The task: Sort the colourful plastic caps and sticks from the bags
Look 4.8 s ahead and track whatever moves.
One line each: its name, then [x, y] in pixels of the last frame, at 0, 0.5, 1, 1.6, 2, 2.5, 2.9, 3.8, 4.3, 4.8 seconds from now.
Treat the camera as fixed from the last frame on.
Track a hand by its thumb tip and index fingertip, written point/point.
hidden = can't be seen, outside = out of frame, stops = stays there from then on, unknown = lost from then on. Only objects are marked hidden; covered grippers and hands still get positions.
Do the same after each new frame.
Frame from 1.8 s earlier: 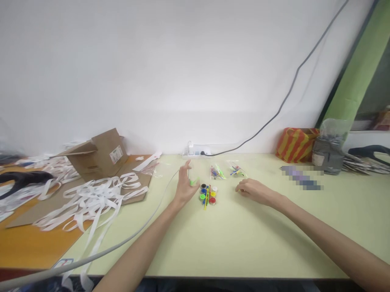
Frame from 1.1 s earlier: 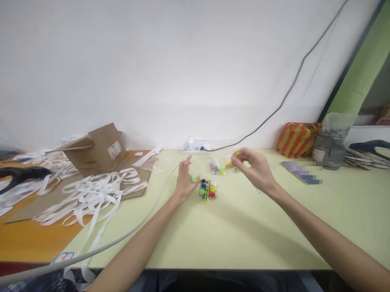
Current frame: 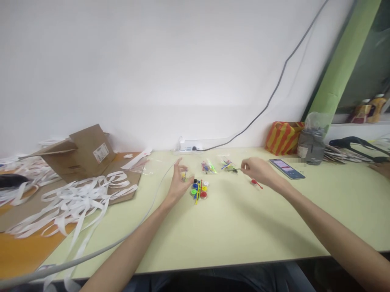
clear bag of coloured parts: [185, 174] [187, 175] [187, 175] [186, 176] [187, 178] [194, 181] [196, 182] [198, 182] [196, 180] [199, 182]
black stick with cap attached: [235, 170] [191, 171] [186, 172] [188, 175] [189, 178] [196, 180] [197, 181] [199, 182] [196, 179] [199, 182]
red stick with cap attached: [255, 182] [251, 180] [249, 179] [212, 168] [213, 171] [207, 175] [207, 176] [229, 215] [235, 214] [223, 170]
left hand: [193, 176]/[182, 159] [195, 176]/[183, 158] [197, 175]/[186, 159] [189, 177]/[184, 157] [190, 180]/[187, 159] [199, 185]/[195, 161] [200, 185]/[196, 162] [206, 186]/[195, 161] [200, 182]/[190, 160] [204, 186]/[195, 161]
right hand: [243, 170]/[244, 173] [208, 153]/[207, 153] [250, 183]/[250, 184] [215, 169]/[211, 171] [222, 170]/[216, 171] [214, 175]/[216, 178] [216, 175]/[214, 177] [223, 176]/[223, 180] [231, 216]/[229, 208] [221, 172]/[225, 169]

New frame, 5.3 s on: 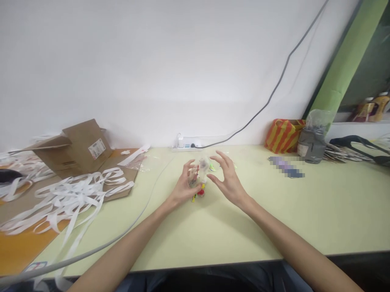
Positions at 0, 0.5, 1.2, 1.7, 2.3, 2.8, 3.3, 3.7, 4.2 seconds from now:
clear bag of coloured parts: [198, 174] [205, 175] [213, 196] [210, 197] [207, 194] [205, 193] [204, 194] [204, 196] [205, 201]
yellow stick with cap attached: hidden hidden [205, 213] [202, 210] [199, 210] [198, 203] [197, 204] [195, 207] [197, 211]
black stick with cap attached: [193, 182] [204, 182] [219, 191] [216, 190] [211, 188] [209, 188] [208, 188] [209, 190] [208, 194]
left hand: [204, 184]/[196, 162] [208, 188]/[198, 159] [203, 176]/[202, 181] [199, 174]/[200, 171] [199, 177]/[199, 169] [199, 177]/[201, 173] [199, 174]/[201, 180] [203, 177]/[203, 181] [207, 182]/[206, 188]
right hand: [210, 176]/[210, 159] [199, 186]/[194, 177] [212, 170]/[209, 177] [217, 172]/[213, 168] [217, 173]/[213, 172] [217, 173]/[214, 171] [220, 176]/[214, 179] [209, 176]/[209, 182] [206, 181]/[208, 185]

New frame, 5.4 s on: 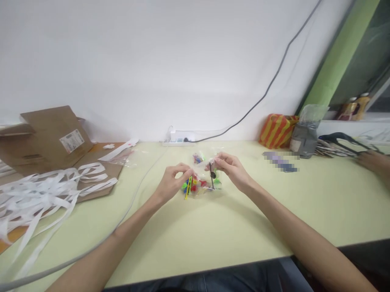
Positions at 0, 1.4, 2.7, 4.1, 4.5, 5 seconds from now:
clear bag of coloured parts: [208, 176] [237, 150] [236, 157] stops
empty clear plastic bag: hidden hidden [199, 172] [247, 152] [251, 156] [255, 158]
left hand: [194, 171]/[197, 178] [198, 176]/[203, 173] [192, 177]/[198, 176] [183, 172]/[198, 159] [181, 172]/[194, 159] [181, 180]/[199, 164]
right hand: [218, 159]/[215, 163] [245, 136]/[244, 137] [206, 184]/[194, 178] [256, 150]/[250, 146] [248, 152]/[245, 151] [205, 177]/[198, 172]

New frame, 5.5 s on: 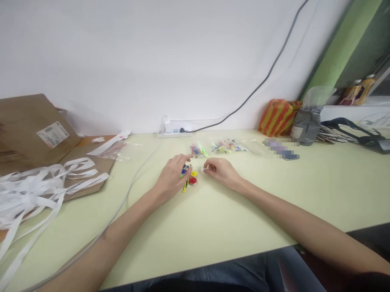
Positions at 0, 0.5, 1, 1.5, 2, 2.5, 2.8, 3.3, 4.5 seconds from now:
white plastic cap: [205, 168] [197, 166] [197, 166] [195, 166] hidden hidden hidden hidden hidden
left hand: [190, 168]/[195, 159] [194, 169]/[196, 167] [191, 170]/[203, 159] [188, 163]/[191, 157] [180, 162]/[186, 161] [182, 159]/[186, 161] [185, 162]/[189, 163] [185, 162]/[189, 163] [190, 166]/[193, 169]
right hand: [205, 170]/[205, 172] [198, 168]/[199, 168] [195, 170]/[197, 176] [201, 166]/[193, 166] [201, 167]/[190, 168] [203, 170]/[189, 169] [202, 172]/[188, 170] [202, 171]/[188, 168] [202, 170]/[192, 170]

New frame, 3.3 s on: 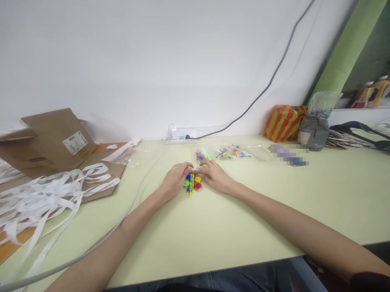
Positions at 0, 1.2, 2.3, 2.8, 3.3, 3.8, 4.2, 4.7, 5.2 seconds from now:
white plastic stick: hidden hidden hidden [199, 166] [203, 160] [203, 167] [203, 157] [198, 167] [209, 162]
left hand: [190, 168]/[194, 169] [195, 172]/[197, 174] [198, 176]/[200, 178] [197, 175]/[200, 176] [195, 174]/[197, 175] [193, 171]/[193, 173] [193, 171]/[193, 174] [193, 171]/[193, 174] [196, 171]/[191, 168]
right hand: [206, 176]/[193, 174] [206, 176]/[197, 176] [198, 175]/[197, 175] [199, 166]/[200, 168] [207, 157]/[207, 158] [199, 165]/[200, 169] [203, 161]/[204, 167] [199, 166]/[200, 171] [206, 162]/[210, 166]

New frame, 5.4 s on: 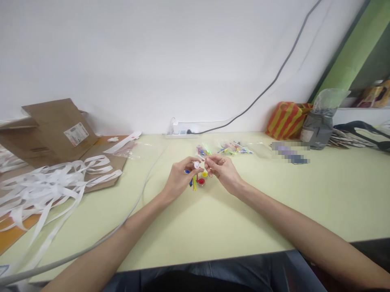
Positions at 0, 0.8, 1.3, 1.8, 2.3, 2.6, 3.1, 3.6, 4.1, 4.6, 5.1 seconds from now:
white plastic cap: [197, 165] [204, 177] [210, 154] [221, 164] [220, 166] [221, 166] [221, 165] [221, 165] [221, 166] hidden hidden
white plastic stick: [204, 165] [205, 175] [206, 151] [214, 162] [213, 165] [214, 165] [214, 164] [220, 165] [227, 165] hidden hidden
yellow plastic cap: [204, 174] [204, 174] [204, 174] [204, 174] [204, 174] [204, 174] [203, 175] [196, 171] [187, 162] [182, 158] [191, 169]
yellow plastic stick: [195, 182] [195, 182] [195, 182] [195, 182] [195, 182] [195, 182] [195, 182] [195, 182] [190, 184] [185, 181] [192, 173]
left hand: [203, 169]/[201, 166] [201, 176]/[202, 184] [201, 166]/[201, 156] [189, 164]/[195, 167] [189, 165]/[197, 164] [197, 172]/[205, 171] [195, 177]/[208, 179] [199, 173]/[202, 174] [190, 163]/[190, 162] [188, 159]/[187, 156] [206, 172]/[206, 167]
right hand: [206, 161]/[205, 164] [204, 178]/[210, 177] [212, 157]/[215, 162] [222, 163]/[226, 167] [220, 163]/[224, 163] [221, 165]/[227, 164] [224, 163]/[220, 161] [214, 168]/[204, 167] [194, 178]/[192, 180] [190, 176]/[191, 177] [199, 167]/[199, 167]

